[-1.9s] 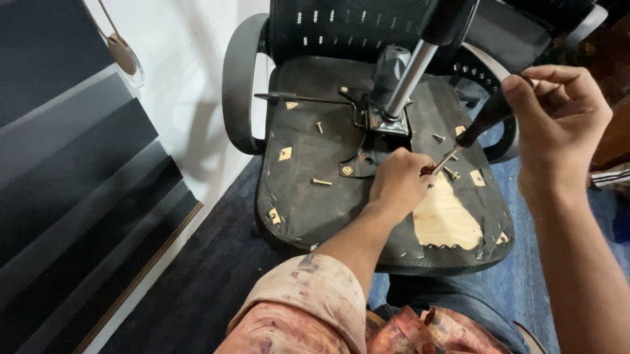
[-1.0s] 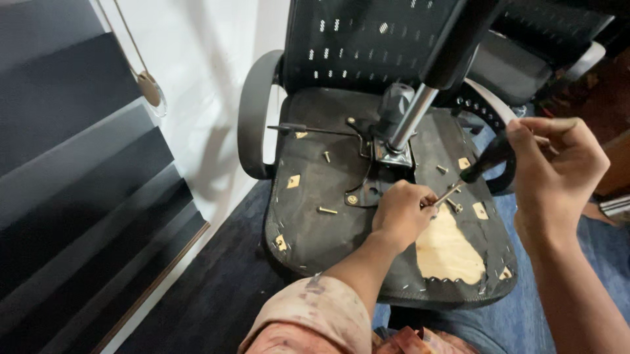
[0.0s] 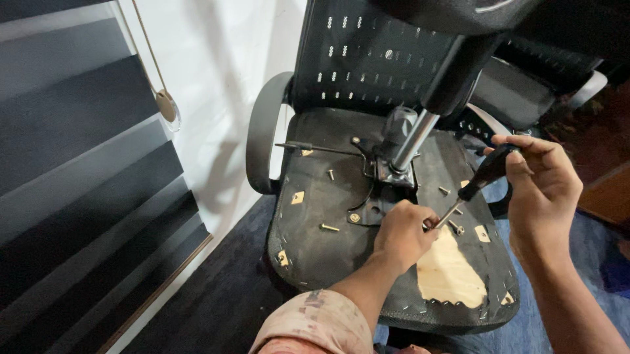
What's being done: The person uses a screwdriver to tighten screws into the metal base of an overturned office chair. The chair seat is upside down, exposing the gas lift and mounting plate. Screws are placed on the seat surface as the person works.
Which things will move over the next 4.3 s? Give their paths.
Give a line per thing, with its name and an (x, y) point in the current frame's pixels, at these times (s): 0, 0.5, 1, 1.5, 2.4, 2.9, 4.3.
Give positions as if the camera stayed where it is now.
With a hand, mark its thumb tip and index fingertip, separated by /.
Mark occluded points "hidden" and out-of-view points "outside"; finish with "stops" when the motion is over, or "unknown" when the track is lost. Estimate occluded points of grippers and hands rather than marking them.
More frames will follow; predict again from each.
black-handled screwdriver: (475, 185) (476, 184) (474, 187) (480, 187) (485, 187) (487, 193) (483, 193)
right hand: (512, 153)/(511, 141) (520, 157)/(520, 152) (505, 150)/(523, 143) (514, 140)/(519, 144) (524, 145)/(523, 149) (513, 158)/(524, 155) (506, 156)/(526, 161)

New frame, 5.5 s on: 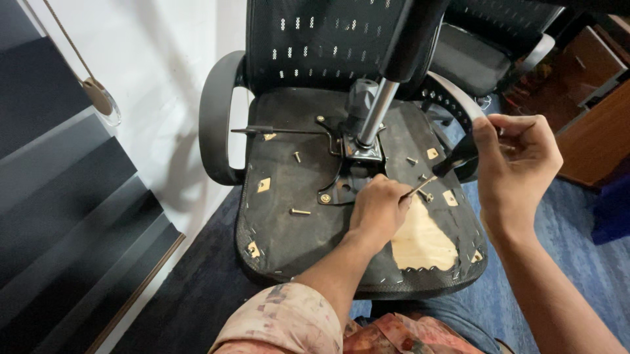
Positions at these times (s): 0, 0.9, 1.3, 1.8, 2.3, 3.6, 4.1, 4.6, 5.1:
right hand: (481, 115)/(491, 121) (464, 122)/(480, 121) (462, 123)/(476, 119) (467, 124)/(478, 120) (464, 123)/(482, 129) (466, 129)/(483, 129) (468, 124)/(484, 130) (480, 134)/(486, 130) (478, 142)/(484, 138)

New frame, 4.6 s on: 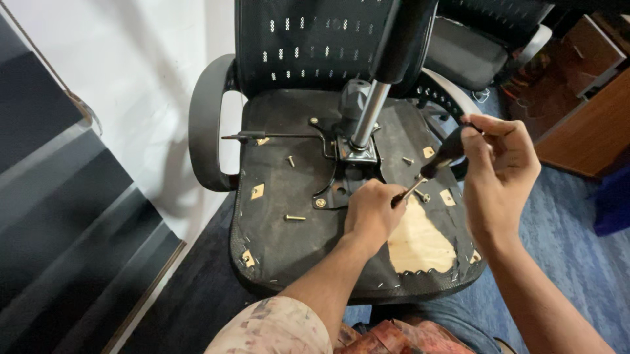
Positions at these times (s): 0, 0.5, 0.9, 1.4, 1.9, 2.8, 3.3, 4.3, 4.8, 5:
black-handled screwdriver: (437, 162) (435, 164) (436, 160) (436, 162) (432, 161) (437, 164) (429, 161) stops
right hand: (468, 133)/(474, 129) (467, 142)/(473, 137) (470, 135)/(472, 130) (468, 128)/(476, 121) (456, 126)/(466, 112) (454, 124)/(474, 124) (441, 127)/(457, 115) (446, 133)/(452, 115) (437, 136)/(446, 114) (440, 135)/(448, 112)

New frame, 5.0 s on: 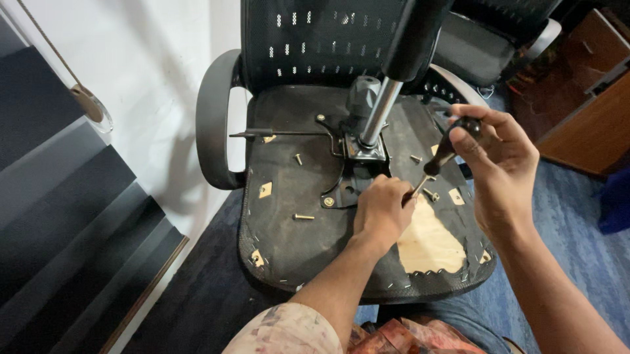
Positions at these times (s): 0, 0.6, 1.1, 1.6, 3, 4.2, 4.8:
right hand: (456, 133)/(464, 110) (472, 118)/(479, 122) (469, 115)/(476, 116) (474, 112)/(477, 110) (471, 119)/(477, 111) (485, 116)/(491, 106) (485, 117)/(488, 106)

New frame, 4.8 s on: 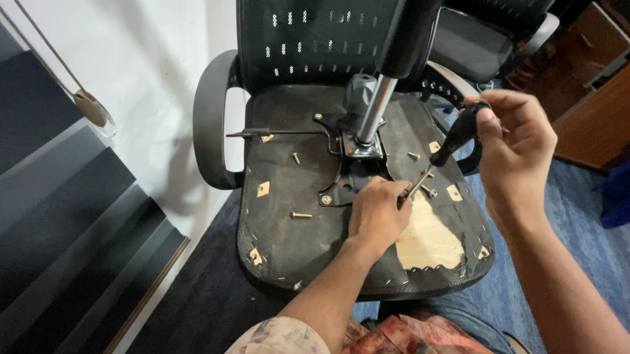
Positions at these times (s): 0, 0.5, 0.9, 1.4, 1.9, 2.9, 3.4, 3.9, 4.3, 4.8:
left hand: (409, 200)/(409, 192) (410, 202)/(411, 183) (411, 202)/(409, 184) (411, 200)/(408, 182) (410, 200)/(406, 182) (408, 202)/(412, 185) (408, 203)/(413, 182) (407, 204)/(411, 185) (408, 204)/(410, 172) (408, 205)/(407, 176)
right hand: (481, 112)/(483, 101) (489, 114)/(493, 104) (477, 110)/(484, 108) (470, 112)/(477, 105) (473, 110)/(480, 104) (470, 112)/(481, 107) (463, 113)/(472, 107) (467, 114)/(474, 110) (473, 115)/(475, 114) (475, 117)/(475, 108)

